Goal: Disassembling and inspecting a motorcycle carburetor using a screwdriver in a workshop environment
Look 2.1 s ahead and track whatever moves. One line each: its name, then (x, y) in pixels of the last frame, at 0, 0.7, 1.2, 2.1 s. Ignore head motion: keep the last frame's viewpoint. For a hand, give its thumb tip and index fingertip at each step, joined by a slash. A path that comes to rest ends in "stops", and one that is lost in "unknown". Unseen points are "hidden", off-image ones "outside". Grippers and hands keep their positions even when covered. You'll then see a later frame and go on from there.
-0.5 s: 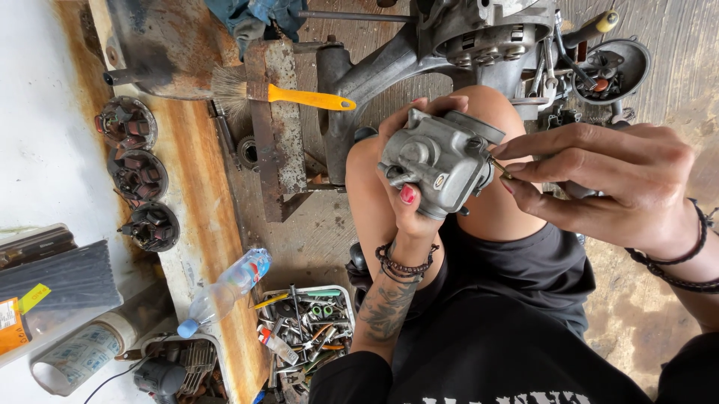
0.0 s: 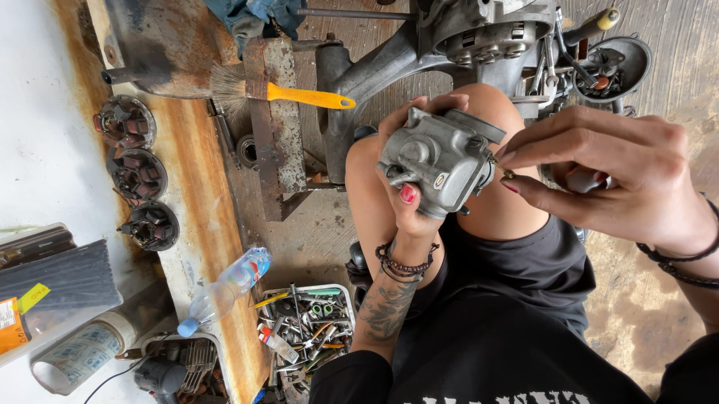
small brass needle screw: (504, 171) (505, 167) (504, 166) (521, 166)
screwdriver with gray rounded handle: (583, 178) (585, 160) (582, 154) (613, 174)
right hand: (501, 182)/(510, 166) (511, 186)/(509, 158) (511, 178)/(512, 163) (515, 182)/(540, 168)

